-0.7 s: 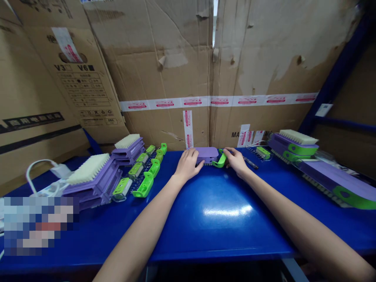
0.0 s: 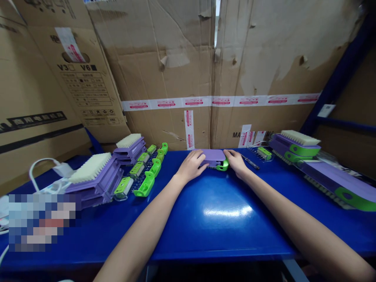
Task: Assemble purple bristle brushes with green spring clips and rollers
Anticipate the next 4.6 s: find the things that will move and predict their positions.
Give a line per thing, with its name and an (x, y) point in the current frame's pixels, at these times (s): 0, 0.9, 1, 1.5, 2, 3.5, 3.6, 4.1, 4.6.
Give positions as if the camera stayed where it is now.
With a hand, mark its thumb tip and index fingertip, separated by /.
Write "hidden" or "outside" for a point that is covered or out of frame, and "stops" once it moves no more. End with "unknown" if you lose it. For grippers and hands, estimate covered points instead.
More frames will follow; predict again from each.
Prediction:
purple bristle brush body: (211, 157) (213, 158) (213, 158) (213, 158) (210, 158) (200, 161) stops
green curved end cap: (223, 164) (224, 164) (224, 164) (225, 163) (224, 163) (215, 164) stops
left hand: (208, 165)/(205, 160) (208, 166)/(206, 162) (209, 166)/(206, 162) (209, 167)/(206, 162) (215, 172)/(209, 152) (206, 170)/(208, 153) stops
right hand: (224, 150)/(222, 152) (226, 149)/(224, 151) (226, 149)/(224, 150) (226, 148)/(224, 151) (223, 146)/(222, 146) (216, 155)/(213, 148) (216, 155)/(213, 148) (214, 155)/(213, 148) (212, 156)/(211, 149)

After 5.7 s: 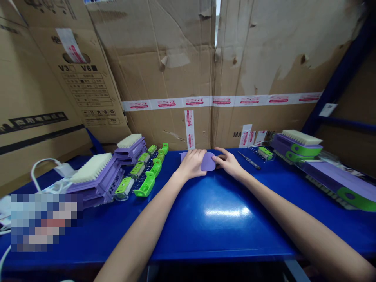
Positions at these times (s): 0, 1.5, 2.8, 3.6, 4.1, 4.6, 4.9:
purple bristle brush body: (200, 161) (205, 154) (213, 157) (213, 156) (206, 154) (206, 153) (202, 150)
green curved end cap: (214, 163) (216, 159) (224, 155) hidden hidden hidden hidden
left hand: (204, 170)/(207, 154) (204, 163)/(199, 149) (208, 171)/(211, 157) (209, 170)/(212, 157) (208, 167)/(207, 157) (205, 165)/(207, 156) (199, 159)/(200, 151)
right hand: (212, 156)/(213, 149) (222, 151)/(222, 149) (260, 148)/(262, 146) (263, 154)/(263, 153) (265, 153)/(264, 152) (265, 153)/(266, 148) (266, 153)/(266, 151)

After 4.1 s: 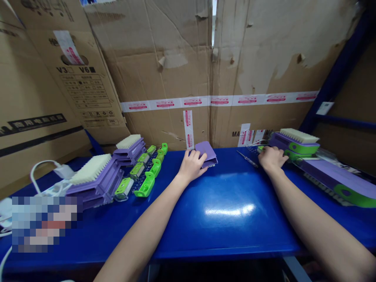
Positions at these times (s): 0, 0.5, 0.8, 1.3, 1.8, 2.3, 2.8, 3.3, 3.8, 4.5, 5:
purple bristle brush body: (205, 154) (205, 153) (200, 150) (204, 149) stops
flat green spring clip plate: (261, 149) (262, 149) (262, 149) (261, 150) (260, 149) (262, 148) (229, 153) (210, 164) stops
long metal coil spring: hidden hidden hidden hidden hidden hidden hidden hidden hidden (224, 141) (216, 150)
left hand: (207, 166)/(205, 157) (204, 165)/(206, 155) (198, 159)/(199, 151) (212, 169)/(215, 156) (210, 170)/(207, 154) (210, 170)/(207, 154) (210, 170)/(208, 154) (212, 172)/(210, 164) (206, 167)/(204, 167) (208, 167)/(206, 159) (209, 166)/(214, 149)
right hand: (263, 152)/(263, 151) (263, 152)/(264, 147) (264, 152)/(264, 150) (264, 152)/(264, 151) (264, 153)/(263, 149) (267, 151)/(266, 147) (235, 152)/(231, 148) (246, 151)/(246, 150) (251, 156)/(252, 154) (235, 148)/(227, 145) (221, 155)/(216, 144)

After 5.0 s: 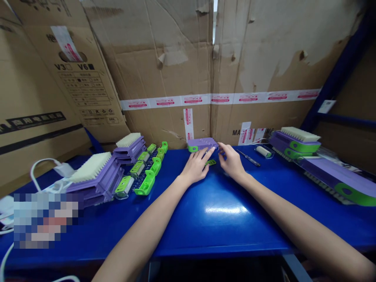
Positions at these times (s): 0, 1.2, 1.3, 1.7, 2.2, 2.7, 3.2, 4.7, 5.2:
long metal coil spring: (216, 148) (228, 148) (228, 148) (229, 150) stops
left hand: (209, 164)/(214, 148) (213, 162)/(214, 161) (214, 163)/(215, 162) (213, 162)/(211, 162) (211, 162)/(211, 163) (210, 159)/(210, 159) (208, 166)/(210, 166) (206, 161)/(208, 154) (209, 158)/(208, 150)
right hand: (221, 153)/(216, 143) (211, 158)/(210, 155) stops

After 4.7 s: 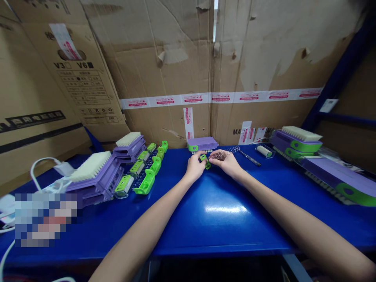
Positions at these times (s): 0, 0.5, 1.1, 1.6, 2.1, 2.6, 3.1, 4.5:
long metal coil spring: (227, 151) (228, 151) (226, 151) (223, 153) (222, 154) (220, 162) stops
left hand: (206, 160)/(208, 154) (209, 158)/(208, 150) (210, 163)/(209, 151) (209, 162)/(209, 151) (207, 164)/(208, 153) (207, 164)/(212, 154) (208, 165)/(212, 155) (208, 167)/(214, 156)

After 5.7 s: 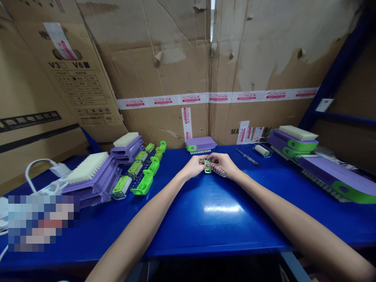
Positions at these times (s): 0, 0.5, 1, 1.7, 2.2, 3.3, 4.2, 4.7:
flat green spring clip plate: (207, 165) (208, 165) (206, 158) (207, 162) (206, 165) (223, 151) (233, 153) (229, 155)
long metal coil spring: (217, 169) (215, 169) (214, 159) (219, 162) (216, 148) (217, 137) (221, 148) (216, 153)
left hand: (210, 169)/(216, 159) (210, 167)/(213, 157) (208, 164)/(210, 152) (209, 170)/(210, 153) (215, 171)/(205, 162) (201, 160)/(197, 145) (197, 159)/(191, 147) (197, 159)/(198, 146)
right hand: (207, 164)/(207, 162) (207, 164)/(205, 161) (208, 164)/(203, 154) (209, 165)/(205, 160) (207, 163)/(206, 156) (219, 150)/(221, 144) (231, 145)/(227, 144) (226, 149)/(223, 148)

